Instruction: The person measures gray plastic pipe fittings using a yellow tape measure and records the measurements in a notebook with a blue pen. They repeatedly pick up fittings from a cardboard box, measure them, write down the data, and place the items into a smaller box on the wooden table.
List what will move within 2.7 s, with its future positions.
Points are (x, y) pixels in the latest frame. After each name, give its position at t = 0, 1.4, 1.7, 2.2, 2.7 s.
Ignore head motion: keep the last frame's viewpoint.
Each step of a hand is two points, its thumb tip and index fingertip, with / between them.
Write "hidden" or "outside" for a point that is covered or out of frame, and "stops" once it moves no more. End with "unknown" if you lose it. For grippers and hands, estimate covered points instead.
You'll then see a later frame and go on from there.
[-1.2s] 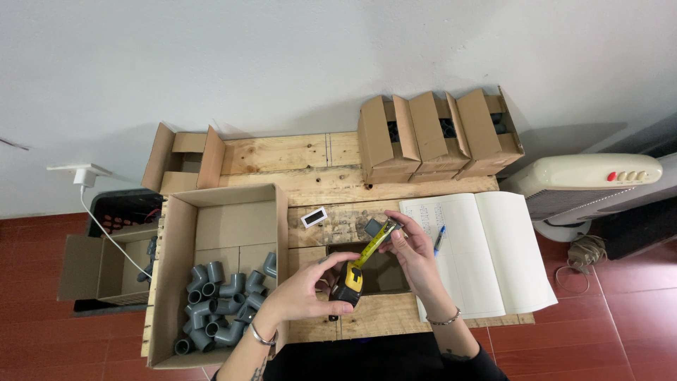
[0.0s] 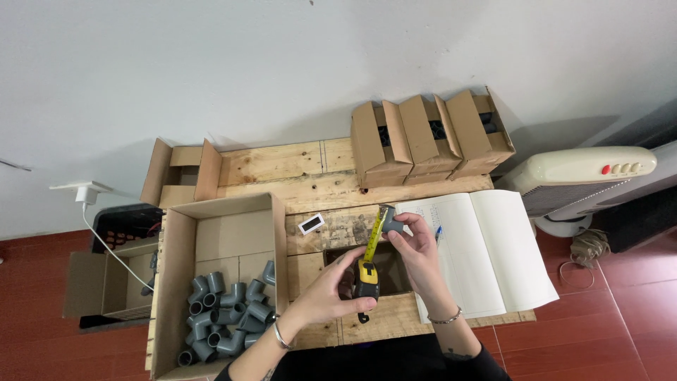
right hand: (391, 232)/(396, 221) (390, 234)/(394, 223) (395, 231)/(395, 220) (414, 222)/(395, 213) (415, 221)/(395, 214)

